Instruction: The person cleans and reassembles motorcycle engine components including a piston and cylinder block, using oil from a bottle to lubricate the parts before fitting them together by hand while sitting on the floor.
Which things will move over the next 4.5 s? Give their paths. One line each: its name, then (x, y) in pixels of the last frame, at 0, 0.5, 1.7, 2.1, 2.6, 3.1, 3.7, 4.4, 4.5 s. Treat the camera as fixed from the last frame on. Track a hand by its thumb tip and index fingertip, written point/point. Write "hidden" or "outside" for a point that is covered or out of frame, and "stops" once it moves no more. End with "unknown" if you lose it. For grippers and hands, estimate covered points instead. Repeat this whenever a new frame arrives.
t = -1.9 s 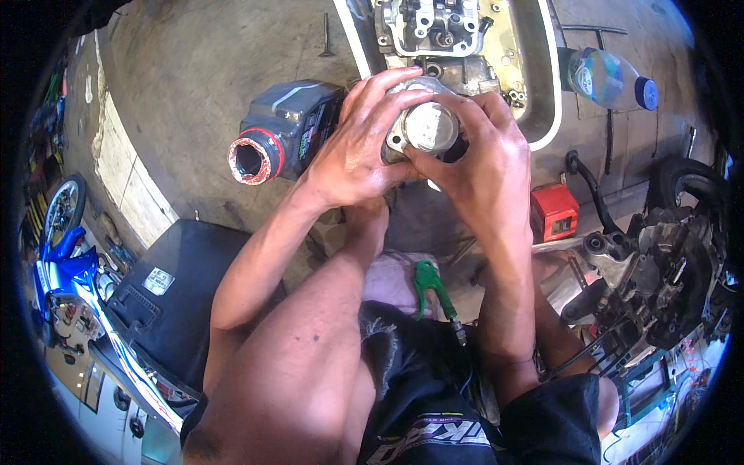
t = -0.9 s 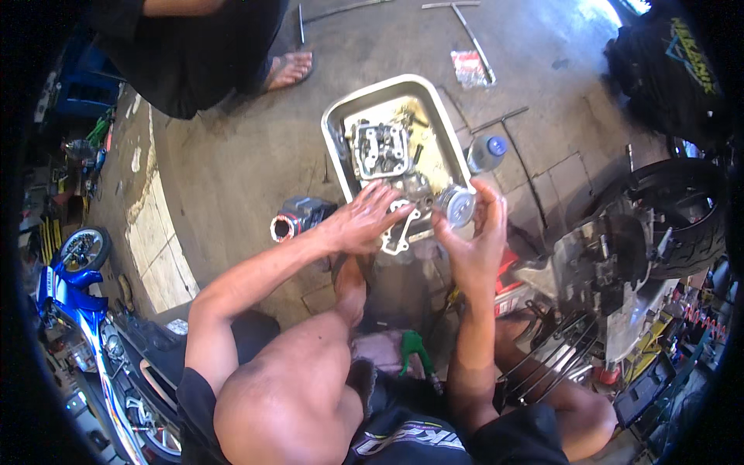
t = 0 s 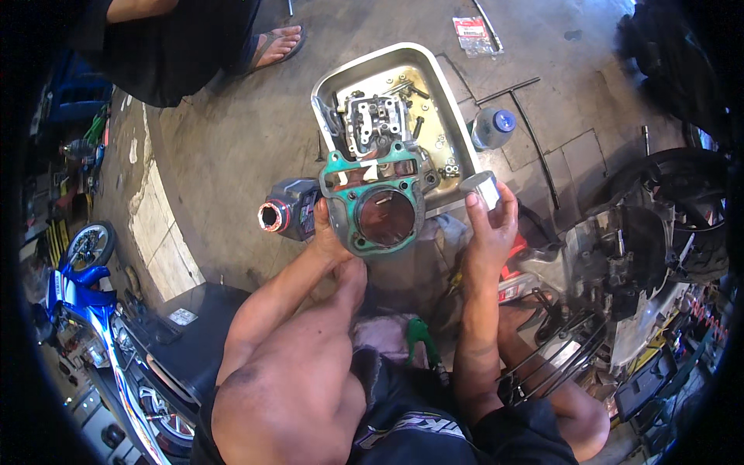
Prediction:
silver piston: (480, 191) (470, 196) (422, 159) (419, 158) (451, 159) (438, 192) (435, 196) (445, 189) (437, 195)
cylinder block with green gasket: (374, 203) (399, 212) (394, 207) (393, 203) (394, 205) (388, 202) stops
left hand: (321, 187)/(384, 164) (363, 222)/(383, 190) (392, 241)/(371, 203) (392, 240)/(367, 203) (388, 245)/(357, 203) (384, 231)/(367, 197) (388, 228)/(375, 195) (379, 220)/(369, 194) (379, 220)/(372, 194)
right hand: (471, 195)/(495, 178) (482, 208)/(465, 188) (418, 167)/(428, 145) (413, 167)/(423, 145) (435, 174)/(461, 149) (432, 210)/(447, 169) (431, 217)/(453, 166) (436, 214)/(460, 164) (427, 218)/(446, 170)

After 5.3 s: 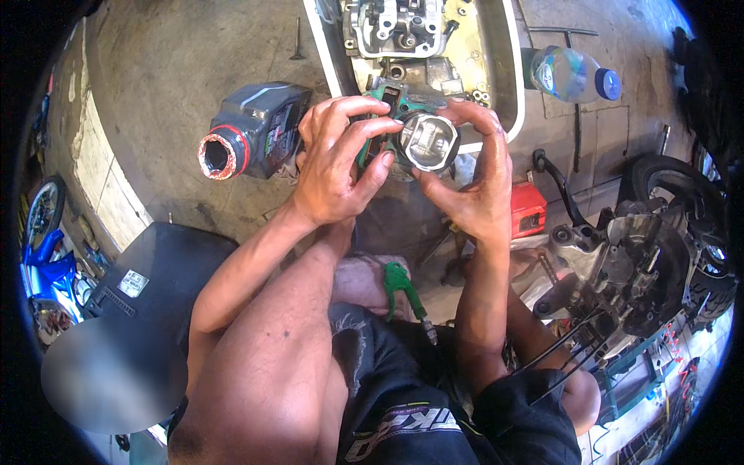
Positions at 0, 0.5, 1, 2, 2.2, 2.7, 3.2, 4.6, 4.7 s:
left hand: (389, 160)/(394, 126) (388, 157)/(390, 126) (386, 156)/(388, 126) (387, 157)/(387, 126) (391, 164)/(393, 131) (401, 177)/(411, 140) (399, 173)/(405, 140) (391, 175)/(372, 96) (392, 176)/(372, 96)
right hand: (426, 167)/(450, 104) (423, 166)/(446, 105) (423, 165)/(444, 107) (428, 166)/(455, 104) (431, 166)/(454, 110) (428, 175)/(438, 141) (431, 170)/(438, 141) (397, 186)/(423, 139) (398, 183)/(423, 138)

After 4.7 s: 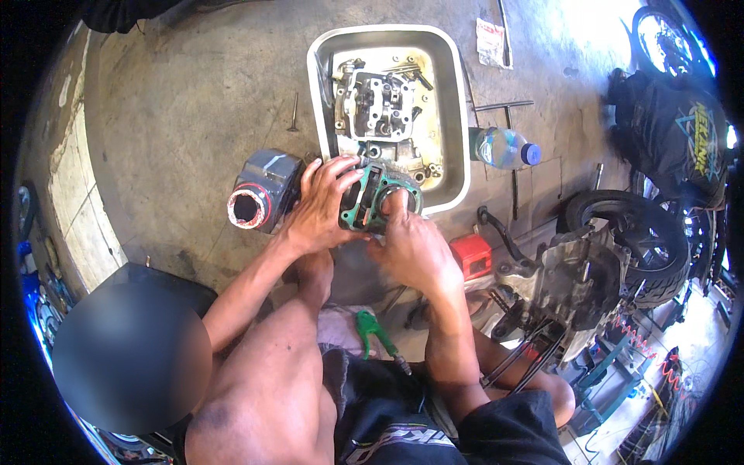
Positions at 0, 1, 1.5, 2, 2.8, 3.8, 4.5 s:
silver piston: (395, 200) (395, 198) hidden hidden (399, 247) (395, 260) (440, 235)
cylinder block with green gasket: (379, 196) (382, 195) (392, 201) (395, 193) (421, 258) (415, 269) (417, 280)
left hand: (368, 234)/(359, 170) (366, 233)/(376, 168) (364, 227)/(395, 169) (365, 223)/(401, 176) (392, 285)/(435, 220) (391, 310)/(425, 234) (391, 312)/(427, 234)
right hand: (376, 238)/(396, 203) (379, 229)/(393, 209) (379, 230)/(390, 217) (388, 232)/(388, 226) (399, 208)/(377, 196) (383, 220)/(362, 211) (426, 224)/(407, 196)

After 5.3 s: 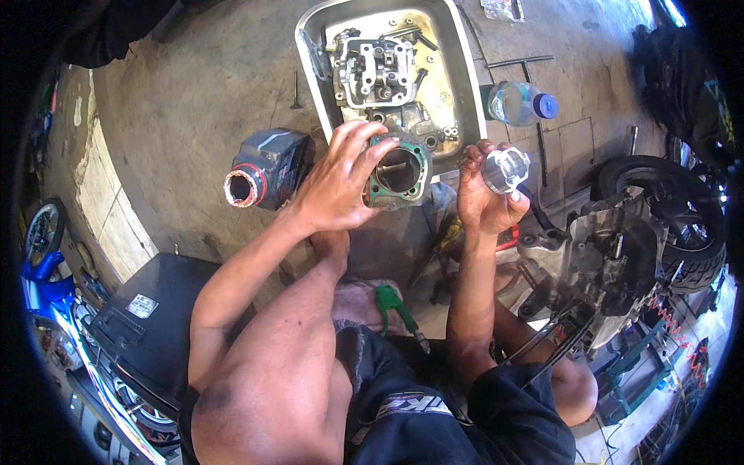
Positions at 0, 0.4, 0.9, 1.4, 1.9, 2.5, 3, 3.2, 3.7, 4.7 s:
silver piston: (506, 170) (500, 173) (454, 160) (371, 207) (174, 185) (173, 178) (171, 168) (149, 171) (85, 153) (529, 107)
cylinder block with green gasket: (395, 171) (391, 162) (395, 160) (398, 148) stops
dark oil bottle with red neck: (270, 167) (270, 167) (270, 167) (270, 167) (270, 167) (274, 166) (227, 145) (162, 130) hidden (685, 208)
left hand: (378, 205)/(397, 139) (378, 196)/(393, 134) (391, 201)/(391, 136) (340, 240)/(335, 219) (166, 206)/(171, 204) (162, 194)/(168, 186) (159, 183)/(167, 177) (145, 179)/(152, 170) (46, 143)/(71, 143) (533, 99)/(510, 86)
right hand: (516, 199)/(506, 144) (511, 201)/(502, 145) (467, 183)/(473, 134) (389, 233)/(399, 145) (312, 181)/(267, 132) (307, 157)/(253, 137) (300, 139)/(211, 96) (401, 145)/outside unknown

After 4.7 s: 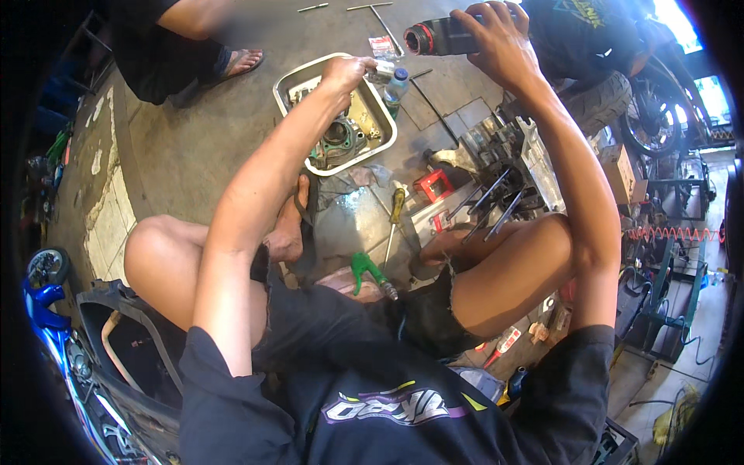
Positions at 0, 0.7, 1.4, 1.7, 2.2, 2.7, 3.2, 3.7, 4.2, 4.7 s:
silver piston: (382, 71) (388, 72) (392, 72) (389, 73) (387, 71) (387, 69) (385, 69) (386, 73) (379, 73) (376, 56)
dark oil bottle with red neck: (451, 36) (426, 38) (421, 42) (422, 42) (423, 42) (426, 42) (427, 40) (429, 41) (432, 46) (437, 40)
left hand: (378, 64)/(372, 68) (381, 62)/(375, 70) (382, 64)/(380, 71) (379, 65)/(378, 73) (377, 63)/(375, 71) (378, 67)/(377, 69) (377, 69)/(375, 68) (378, 73)/(373, 73) (367, 64)/(369, 68) (357, 59)/(361, 54)
right hand: (477, 46)/(454, 14) (448, 36)/(434, 19) (447, 35)/(433, 16) (443, 35)/(430, 16) (441, 37)/(436, 20) (443, 38)/(441, 25) (449, 37)/(443, 24) (450, 38)/(446, 29) (455, 44)/(448, 34) (460, 56)/(448, 20)

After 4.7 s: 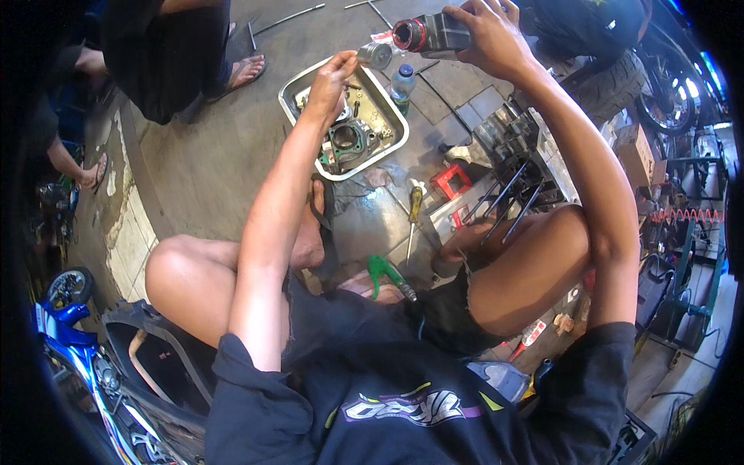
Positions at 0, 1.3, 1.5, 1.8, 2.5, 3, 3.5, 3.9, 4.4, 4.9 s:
silver piston: (375, 55) (380, 65) (384, 69) stops
dark oil bottle with red neck: (436, 33) (428, 30) (425, 30) (423, 28) (423, 31) (421, 31) stops
left hand: (356, 59)/(360, 54) (361, 68)/(362, 63) (365, 69)/(365, 64) (366, 70)/(368, 68) (368, 73)/(369, 67) (367, 70)/(367, 70) (371, 69)/(372, 68) (369, 69)/(371, 68) (375, 67)/(378, 67) (375, 67)/(379, 68)
right hand: (463, 46)/(445, 9) (451, 21)/(440, 6) (448, 21)/(436, 6) (445, 18)/(435, 5) (443, 22)/(429, 6) (443, 23)/(428, 8) (440, 25)/(423, 9) stops

